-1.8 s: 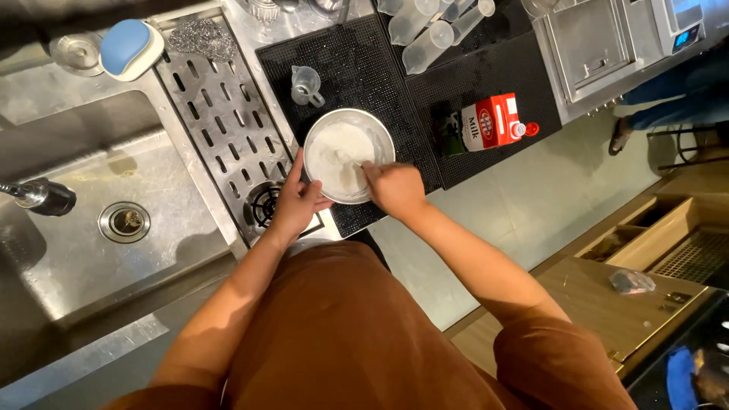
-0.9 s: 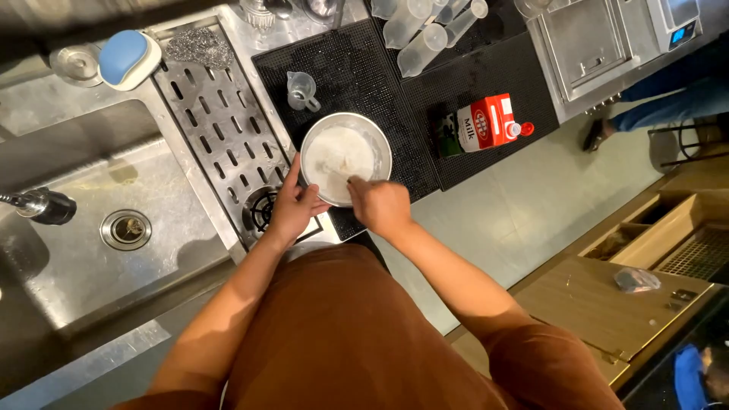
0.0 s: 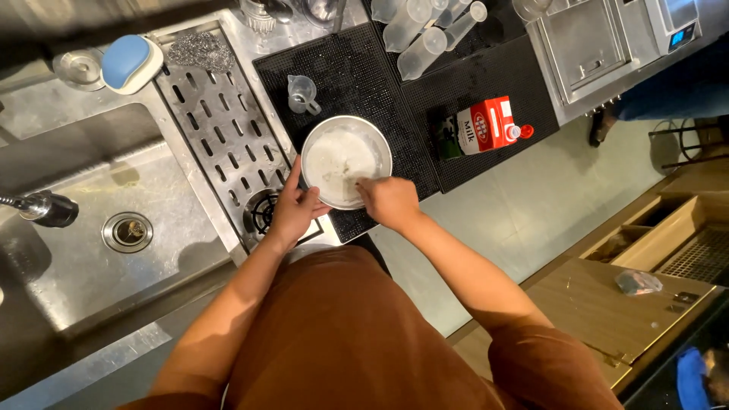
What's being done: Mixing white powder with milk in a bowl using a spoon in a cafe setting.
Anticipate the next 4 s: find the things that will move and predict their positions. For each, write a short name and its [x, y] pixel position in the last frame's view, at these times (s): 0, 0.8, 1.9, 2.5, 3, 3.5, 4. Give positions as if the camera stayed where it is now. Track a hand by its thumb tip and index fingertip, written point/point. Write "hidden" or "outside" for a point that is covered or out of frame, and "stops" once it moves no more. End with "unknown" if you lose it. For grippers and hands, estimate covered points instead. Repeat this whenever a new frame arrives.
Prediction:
metal spoon: [354, 182] [348, 162] [349, 189] [345, 177] [350, 168] [339, 169] [344, 180]
right hand: [360, 188]/[362, 183] [352, 168]/[355, 165] [353, 193]/[360, 194] [354, 185]/[356, 181] [356, 177]/[359, 176] [345, 179]/[349, 182] [350, 192]/[356, 192]

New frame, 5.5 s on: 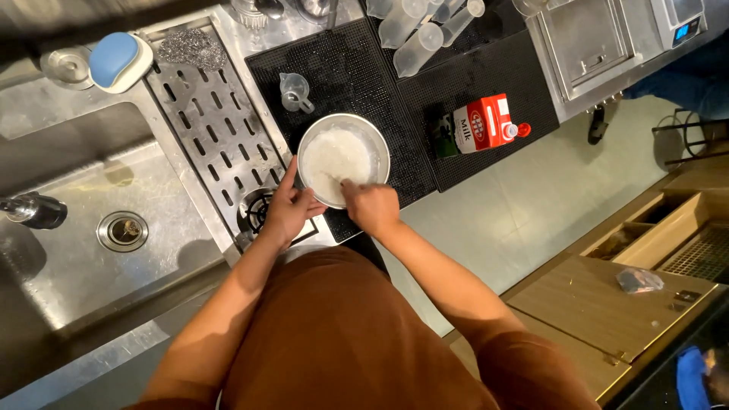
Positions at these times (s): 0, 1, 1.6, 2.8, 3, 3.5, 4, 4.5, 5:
metal spoon: [337, 180] [344, 188] [341, 177] [347, 171] [346, 182] [336, 151] [333, 171] [311, 133] [331, 179]
right hand: [348, 193]/[347, 186] [353, 196]/[354, 192] [349, 185]/[350, 184] [357, 180]/[356, 173] [355, 194]/[354, 189] [346, 158]/[350, 155] [349, 184]/[342, 175] [323, 139]/[325, 137] [346, 186]/[348, 186]

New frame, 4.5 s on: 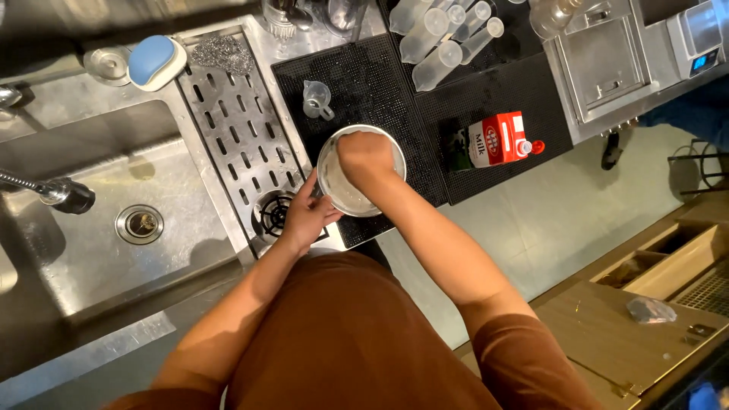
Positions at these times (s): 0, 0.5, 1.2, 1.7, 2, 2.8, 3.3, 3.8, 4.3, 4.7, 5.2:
metal spoon: [337, 143] [351, 189] [359, 204] [356, 198] [377, 204] [387, 188] [392, 189] [365, 189] [356, 198] [367, 196] [362, 203]
right hand: [348, 150]/[350, 149] [365, 198]/[367, 198] [370, 225]/[369, 216] [379, 215]/[367, 197] [403, 220]/[387, 202] [406, 205]/[392, 189] [398, 198]/[403, 197] [376, 187]/[369, 197] [369, 207]/[367, 201] [375, 208]/[377, 204] [378, 208]/[380, 210]

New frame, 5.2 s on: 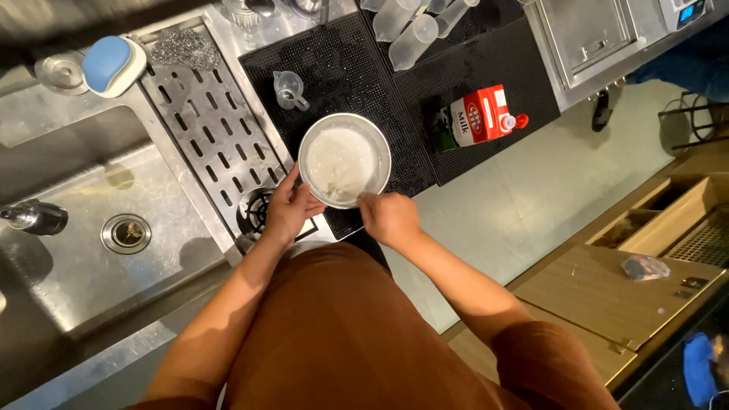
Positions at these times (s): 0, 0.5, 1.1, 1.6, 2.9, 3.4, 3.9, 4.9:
metal spoon: [349, 195] [356, 190] [369, 173] [366, 178] [354, 187] [354, 171] [359, 154] [356, 155]
right hand: [365, 198]/[368, 199] [366, 201]/[365, 196] [376, 185]/[374, 180] [370, 180]/[374, 183] [367, 193]/[371, 194] [362, 183]/[369, 185] [367, 166]/[373, 167] [365, 172]/[366, 173]

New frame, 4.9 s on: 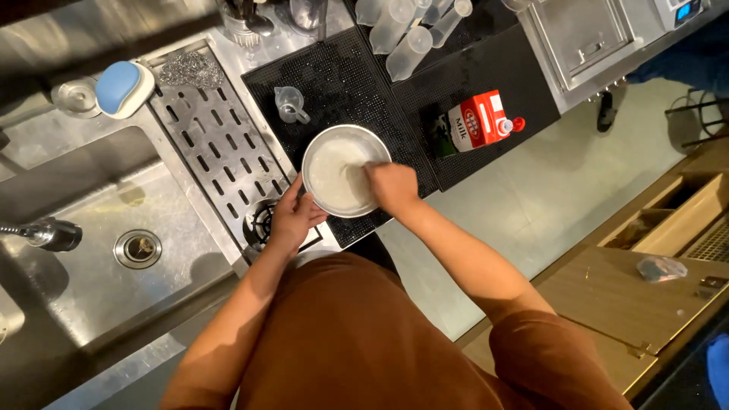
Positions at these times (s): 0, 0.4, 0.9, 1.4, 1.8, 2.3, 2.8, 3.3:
metal spoon: [360, 166] [359, 162] [355, 180] [345, 189] [346, 183] [369, 194] [356, 178] [365, 203]
right hand: [369, 183]/[370, 184] [366, 175]/[368, 179] [373, 193]/[374, 184] [361, 195]/[364, 193] [364, 197]/[366, 196] [378, 201]/[380, 199] [366, 196]/[368, 197] [376, 212]/[378, 206]

